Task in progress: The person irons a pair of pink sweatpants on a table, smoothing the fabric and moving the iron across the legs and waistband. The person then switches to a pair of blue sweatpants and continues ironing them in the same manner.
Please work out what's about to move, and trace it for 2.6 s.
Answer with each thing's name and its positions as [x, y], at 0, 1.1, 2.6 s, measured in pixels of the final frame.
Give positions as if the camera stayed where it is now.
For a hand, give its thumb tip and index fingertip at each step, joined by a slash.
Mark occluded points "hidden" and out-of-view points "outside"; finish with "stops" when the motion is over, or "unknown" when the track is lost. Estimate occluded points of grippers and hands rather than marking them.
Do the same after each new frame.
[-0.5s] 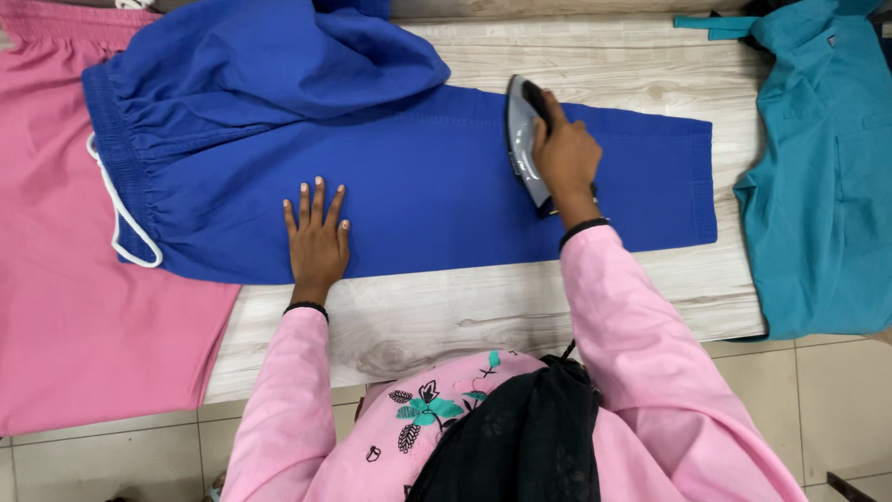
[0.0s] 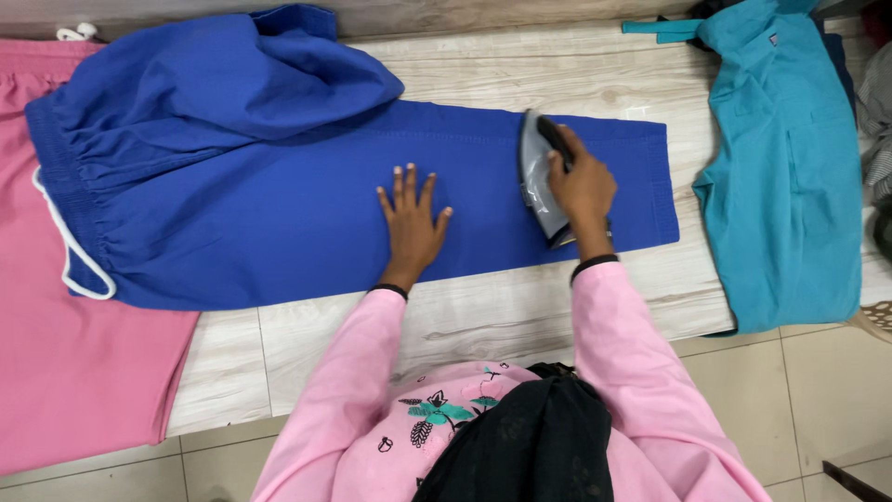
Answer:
grey and black clothes iron: [549, 179] [639, 225] [331, 207]
left hand: [443, 209]/[424, 175] [472, 217]/[461, 178] [326, 299]/[306, 260]
right hand: [554, 153]/[565, 125] [653, 205]/[667, 183] [331, 203]/[325, 170]

